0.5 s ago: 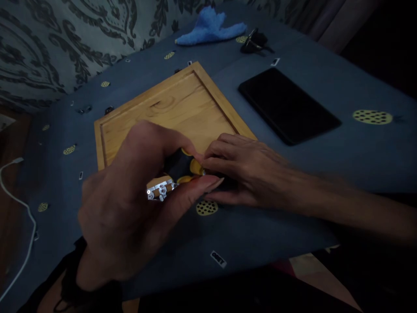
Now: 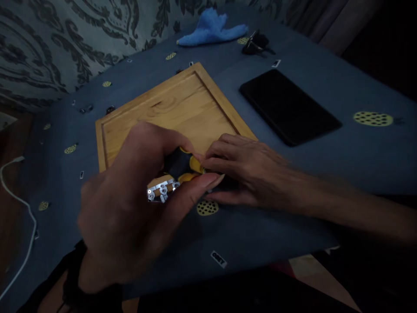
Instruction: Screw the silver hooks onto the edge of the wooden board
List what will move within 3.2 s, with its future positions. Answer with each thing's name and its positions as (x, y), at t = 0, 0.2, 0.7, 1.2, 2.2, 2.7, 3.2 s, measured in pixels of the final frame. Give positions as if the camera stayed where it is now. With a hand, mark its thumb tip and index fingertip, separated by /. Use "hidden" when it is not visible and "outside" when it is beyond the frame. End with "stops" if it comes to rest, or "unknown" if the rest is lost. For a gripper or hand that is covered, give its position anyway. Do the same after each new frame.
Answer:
yellow and black screwdriver: (178, 160) (174, 158) (163, 152) (166, 150) hidden hidden (132, 135)
right hand: (203, 194)/(205, 175) (203, 195)/(204, 175) (203, 196)/(204, 175) (204, 197)/(203, 175) (207, 206)/(196, 164) (220, 138)/(226, 152) (228, 125)/(230, 137)

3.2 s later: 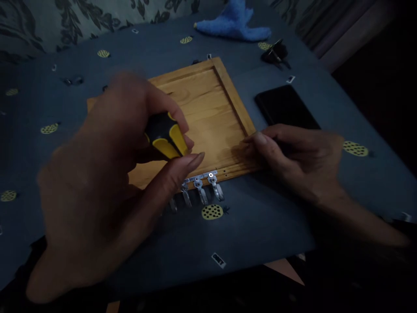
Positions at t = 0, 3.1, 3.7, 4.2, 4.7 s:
yellow and black screwdriver: (169, 139) (133, 149) stops
silver metal hook: hidden (79, 106) (164, 173) (229, 176) (247, 185)
left hand: (201, 151)/(189, 127) (55, 102)/(71, 101) (163, 158)/(159, 157) (207, 160)/(213, 157) (208, 177)/(223, 170)
right hand: (253, 136)/(249, 148) (238, 140)/(229, 137) (196, 187)/(182, 179) (242, 195)/(242, 195) (249, 201)/(247, 202)

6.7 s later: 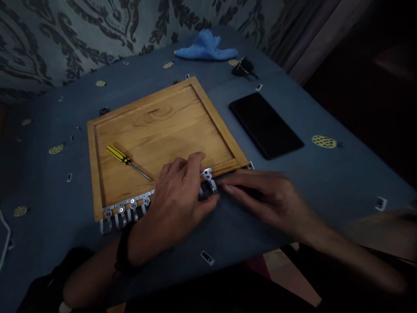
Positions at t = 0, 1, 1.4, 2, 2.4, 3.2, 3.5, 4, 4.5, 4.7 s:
left hand: (211, 192)/(208, 160) (210, 192)/(207, 155) (204, 194)/(200, 148) (209, 193)/(205, 151) (210, 193)/(204, 151) (210, 191)/(205, 155) (213, 193)/(206, 157) (178, 173)/(177, 161) (190, 184)/(208, 176) (187, 185)/(209, 174)

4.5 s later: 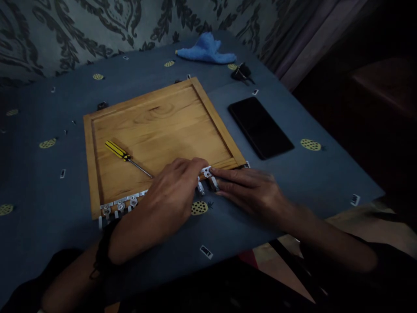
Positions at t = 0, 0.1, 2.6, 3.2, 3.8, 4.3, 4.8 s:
small metal screw: hidden hidden hidden hidden hidden (94, 130) (173, 164)

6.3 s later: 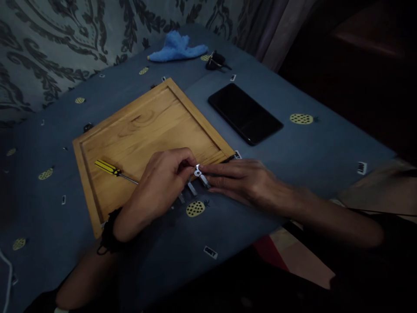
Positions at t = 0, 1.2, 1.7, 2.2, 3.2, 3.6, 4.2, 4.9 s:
left hand: (190, 168)/(198, 172) (187, 172)/(190, 171) (204, 190)/(193, 151) (206, 186)/(189, 151) (205, 187)/(185, 152) (205, 187)/(186, 152) (205, 188)/(187, 156) (211, 190)/(188, 162)
right hand: (209, 186)/(200, 179) (209, 187)/(199, 180) (210, 187)/(201, 181) (209, 186)/(202, 181) (192, 176)/(188, 177) (193, 174)/(189, 175) (193, 175)/(191, 170) (110, 163)/(118, 159)

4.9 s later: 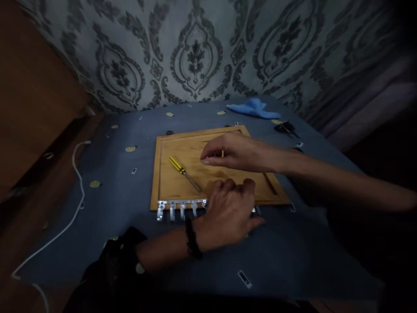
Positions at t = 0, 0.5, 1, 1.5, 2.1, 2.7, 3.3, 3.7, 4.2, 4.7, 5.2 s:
yellow and black screwdriver: (183, 172) (185, 168) (325, 155) (305, 173) (298, 175) (293, 178) (305, 169) (299, 179) (298, 179) (293, 178) (291, 176)
left hand: (265, 221)/(252, 190) (268, 219)/(251, 188) (258, 219)/(253, 194) stops
right hand: (203, 162)/(203, 162) (169, 161)/(172, 155) (362, 126)/(341, 132) (316, 166)/(309, 164) (307, 168)/(302, 165) (290, 174)/(298, 170) (299, 163)/(292, 161) (297, 176)/(290, 172) (294, 177)/(287, 170) (294, 176)/(281, 167) (282, 177)/(282, 170)

